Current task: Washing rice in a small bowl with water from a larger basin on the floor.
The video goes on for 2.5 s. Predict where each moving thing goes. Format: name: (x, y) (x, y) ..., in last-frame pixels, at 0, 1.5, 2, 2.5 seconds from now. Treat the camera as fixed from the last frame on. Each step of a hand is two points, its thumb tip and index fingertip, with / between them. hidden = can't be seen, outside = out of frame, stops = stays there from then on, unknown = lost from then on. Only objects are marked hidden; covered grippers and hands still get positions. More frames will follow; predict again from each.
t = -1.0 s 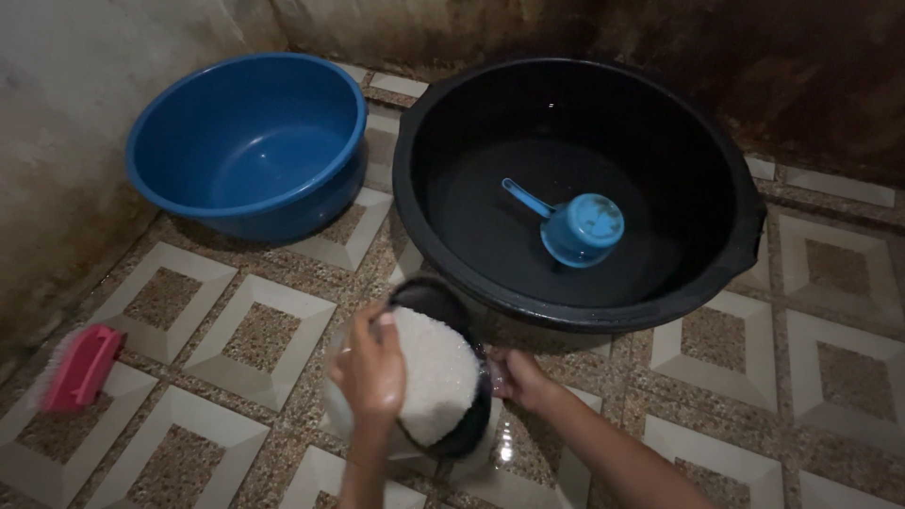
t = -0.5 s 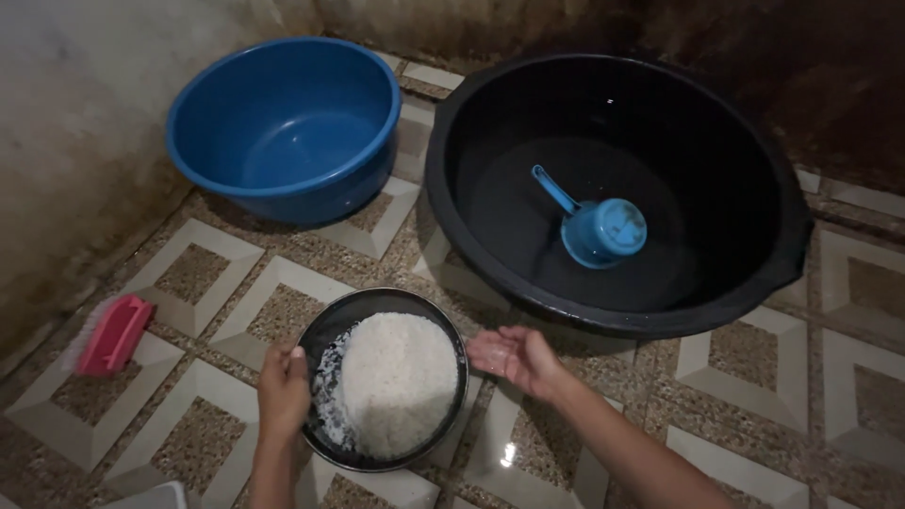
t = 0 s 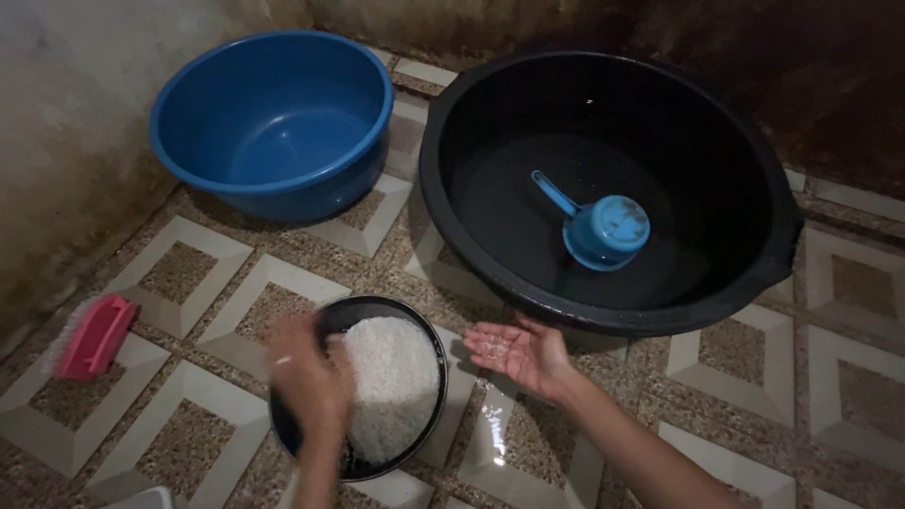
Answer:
left hand: (334, 339)/(308, 317) (318, 350)/(317, 347) (275, 382)/(266, 376) (501, 275)/(499, 244)
right hand: (519, 313)/(475, 324) (419, 332)/(416, 322) (409, 354)/(393, 348) (572, 241)/(595, 183)

